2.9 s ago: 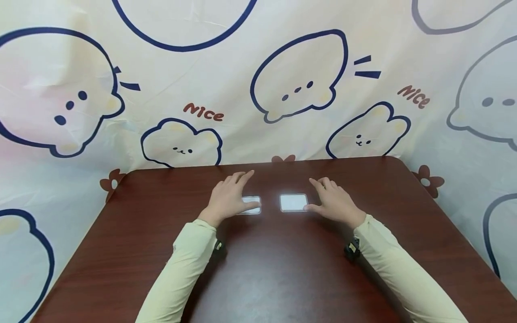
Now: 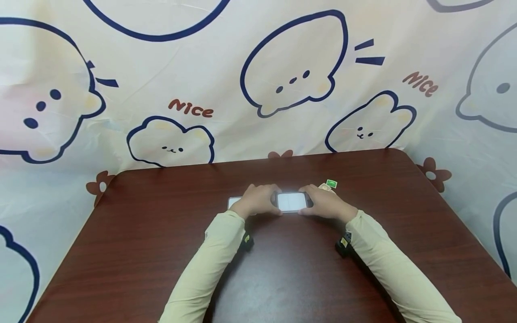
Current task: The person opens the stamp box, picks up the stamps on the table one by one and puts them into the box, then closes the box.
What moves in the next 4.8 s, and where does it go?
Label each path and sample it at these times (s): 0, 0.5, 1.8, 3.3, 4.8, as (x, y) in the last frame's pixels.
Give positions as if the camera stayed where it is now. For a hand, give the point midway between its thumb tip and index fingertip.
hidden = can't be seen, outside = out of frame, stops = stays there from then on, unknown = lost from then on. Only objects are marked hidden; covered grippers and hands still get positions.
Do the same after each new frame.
clear plastic box lid: (292, 201) (292, 201) (291, 201) (300, 233) (296, 238)
left hand: (277, 203) (277, 203) (277, 205) (278, 203) (241, 198)
right hand: (294, 202) (295, 202) (295, 203) (303, 231) (278, 210)

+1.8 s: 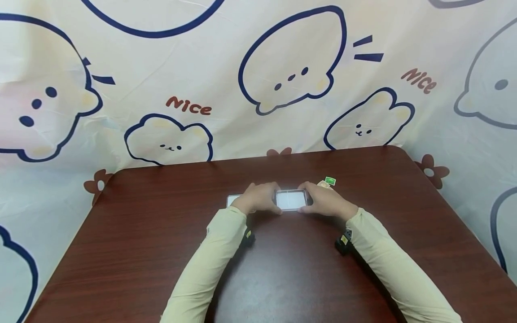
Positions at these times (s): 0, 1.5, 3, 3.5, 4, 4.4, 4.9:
clear plastic box lid: (290, 199) (299, 231) (295, 236) stops
left hand: (276, 203) (277, 200) (240, 196) (228, 202) (227, 207) stops
right hand: (294, 200) (302, 229) (277, 208) (250, 202) (247, 204) stops

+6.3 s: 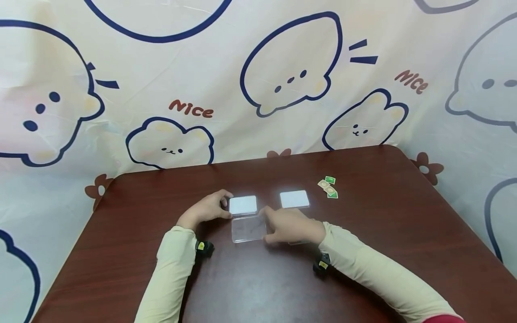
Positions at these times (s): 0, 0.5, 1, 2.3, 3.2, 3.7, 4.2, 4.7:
clear plastic box lid: (249, 228) (244, 247) stops
orange postage stamp: (330, 189) (330, 189) (330, 189) (329, 189) (329, 189) (329, 189) (332, 190) (311, 191)
left hand: (227, 206) (227, 207) (227, 207) (269, 188) (277, 195) (278, 198) stops
right hand: (258, 228) (251, 243) (252, 244) (320, 190) (324, 192) (324, 191) (328, 192) (307, 193)

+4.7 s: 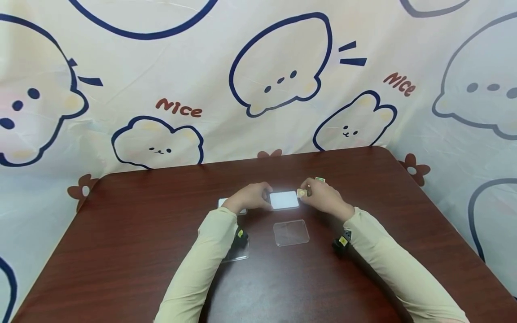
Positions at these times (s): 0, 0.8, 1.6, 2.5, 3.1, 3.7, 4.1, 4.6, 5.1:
orange postage stamp: (301, 192) (279, 199) stops
right hand: (296, 194) (273, 199) (278, 195) (306, 187) (308, 186) stops

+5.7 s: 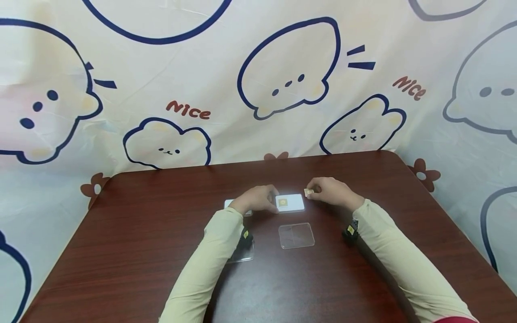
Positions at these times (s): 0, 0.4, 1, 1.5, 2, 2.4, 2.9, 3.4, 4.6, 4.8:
orange postage stamp: (309, 192) (301, 197) (296, 200) stops
left hand: (273, 203) (273, 203) (273, 203) (273, 202) (257, 192) (239, 191) (223, 197) (218, 204) (220, 209) (220, 208)
right hand: (302, 194) (294, 198) (289, 201) (293, 198) (310, 192) (319, 196) (323, 198) stops

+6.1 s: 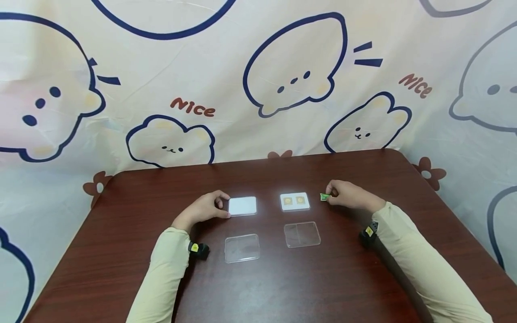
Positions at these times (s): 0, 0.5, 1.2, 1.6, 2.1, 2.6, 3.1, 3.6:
green postage stamp: (325, 196) (303, 190) (266, 192) (250, 197) (242, 202) (236, 204) stops
right hand: (323, 198) (301, 191) (264, 192) (248, 198) (240, 201) (236, 203) stops

